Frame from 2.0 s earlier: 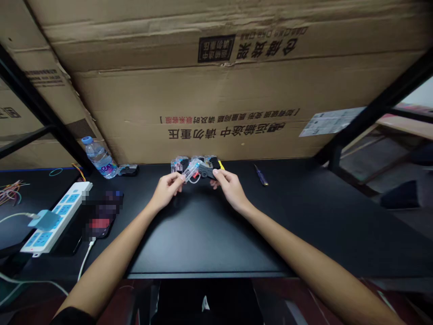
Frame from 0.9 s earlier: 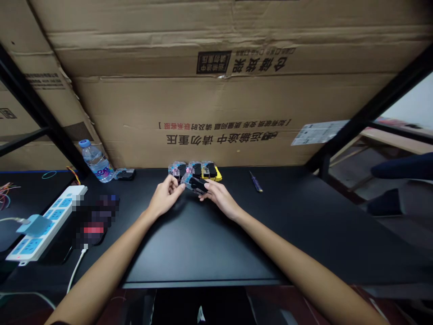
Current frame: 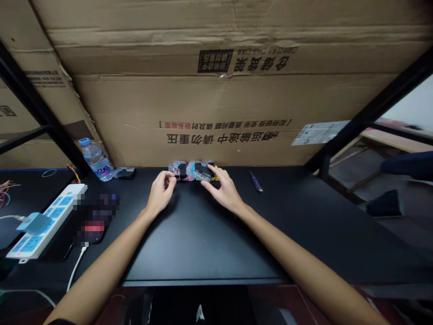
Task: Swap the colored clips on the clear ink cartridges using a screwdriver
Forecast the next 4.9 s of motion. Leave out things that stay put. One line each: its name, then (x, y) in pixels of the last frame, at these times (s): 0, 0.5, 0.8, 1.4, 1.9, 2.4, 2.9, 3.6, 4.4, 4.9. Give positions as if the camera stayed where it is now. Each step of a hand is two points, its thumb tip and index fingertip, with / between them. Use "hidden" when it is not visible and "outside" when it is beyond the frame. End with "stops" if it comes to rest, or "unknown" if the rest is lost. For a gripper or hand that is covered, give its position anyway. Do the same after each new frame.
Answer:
clear and black cartridge with blue markings and red part: (200, 172) (186, 164) (188, 160) stops
left hand: (175, 177)/(175, 177) (177, 186)/(176, 170) (178, 180)/(175, 169) (177, 181)/(173, 168) (176, 182)/(173, 168) (174, 183)/(170, 169) (172, 184)/(166, 168) (169, 186)/(162, 174) stops
right hand: (202, 181)/(205, 162) (192, 165)/(191, 158) (214, 168)/(215, 159) (211, 175)/(210, 164) (209, 177)/(209, 166) (208, 179)/(207, 170) (211, 180)/(210, 168) (212, 183)/(213, 174) unknown

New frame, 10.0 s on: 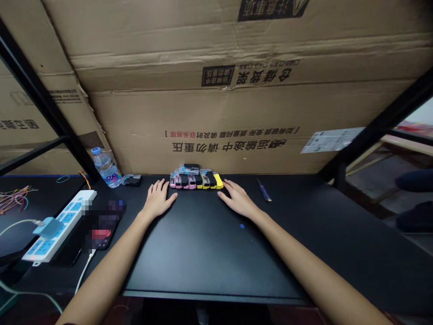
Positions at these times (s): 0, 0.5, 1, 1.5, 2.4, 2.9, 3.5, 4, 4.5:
clear and black cartridge with blue markings and red part: (189, 170) (189, 170) (189, 170) (189, 170) (189, 170) (189, 170) (187, 169) (192, 186) (196, 193)
right hand: (218, 192)/(220, 182) (219, 192)/(220, 182) (218, 192)/(220, 182) (219, 192)/(220, 182) (218, 193)/(219, 182) (205, 184)/(200, 178) (182, 186)/(184, 174) (201, 198)/(198, 193) (200, 202)/(207, 194)

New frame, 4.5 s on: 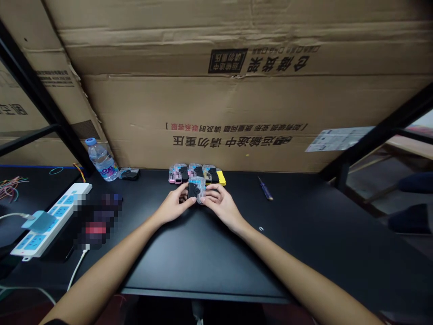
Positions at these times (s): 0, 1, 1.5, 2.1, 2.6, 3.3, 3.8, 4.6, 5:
clear and black cartridge with blue markings and red part: (196, 189) (197, 200) (195, 199) (195, 202) (198, 205) (192, 205) (195, 201) (197, 194) (207, 209)
small purple-handled screwdriver: (265, 189) (265, 189) (262, 180) (247, 179) (213, 186) (216, 191) (210, 190) (214, 186) (215, 193)
left hand: (196, 198)/(195, 184) (196, 207)/(202, 194) (197, 204)/(186, 205) (197, 208)/(189, 205) (198, 209)/(193, 202) (194, 194)/(195, 195) (194, 196)/(190, 191) (192, 204)/(187, 197) (205, 226)/(203, 210)
right hand: (201, 199)/(207, 190) (207, 192)/(202, 196) (254, 180)/(262, 172) (244, 172)/(246, 163) (211, 188)/(203, 191) (208, 193)/(211, 202) (211, 190)/(207, 196) (211, 187)/(208, 191) (205, 196)/(203, 196)

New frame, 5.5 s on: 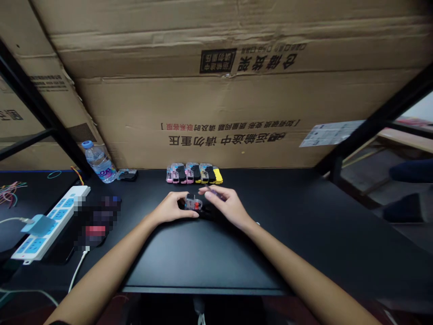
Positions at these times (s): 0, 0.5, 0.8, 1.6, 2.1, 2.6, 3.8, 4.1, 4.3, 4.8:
small purple-handled screwdriver: (215, 192) (237, 175) (223, 181) (218, 185) (224, 180) (218, 186) (215, 195) (214, 194) (213, 194) (235, 178)
left hand: (200, 216)/(193, 207) (203, 219)/(201, 201) (203, 215)/(200, 204) (200, 213)/(198, 203) (199, 213)/(198, 203) (199, 214)/(198, 203) (198, 217)/(198, 204) (198, 217)/(198, 204) (198, 217)/(198, 203) (198, 216)/(198, 200)
right hand: (205, 191)/(203, 191) (237, 167)/(224, 179) (223, 176)/(219, 178) (218, 180)/(216, 183) (226, 176)/(222, 179) (215, 180)/(215, 187) (208, 194)/(206, 199) (208, 189)/(206, 196) (208, 188)/(205, 196) (228, 174)/(222, 175)

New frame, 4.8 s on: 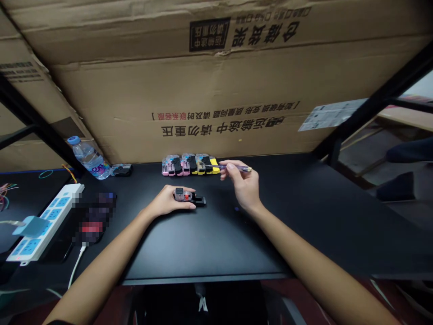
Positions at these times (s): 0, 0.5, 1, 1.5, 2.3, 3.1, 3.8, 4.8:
clear and black cartridge with blue markings and red part: (188, 196) (187, 197) (187, 196) (185, 196) (182, 194) (184, 193) (175, 183) (184, 186)
small purple-handled screwdriver: (231, 167) (216, 178) (218, 180) (220, 179) (204, 190) (208, 185) (223, 177) (216, 183)
left hand: (195, 207)/(194, 191) (195, 208)/(195, 192) (194, 208)/(194, 195) (192, 204)/(192, 195) (189, 196)/(192, 187) (191, 203)/(193, 186) (183, 187)/(180, 179) (188, 192)/(187, 180)
right hand: (223, 164)/(217, 164) (214, 170)/(212, 178) (213, 171)/(213, 181) (214, 177)/(213, 184) (202, 189)/(195, 191) (202, 182)/(200, 188) (220, 174)/(215, 179) (209, 183)/(201, 183)

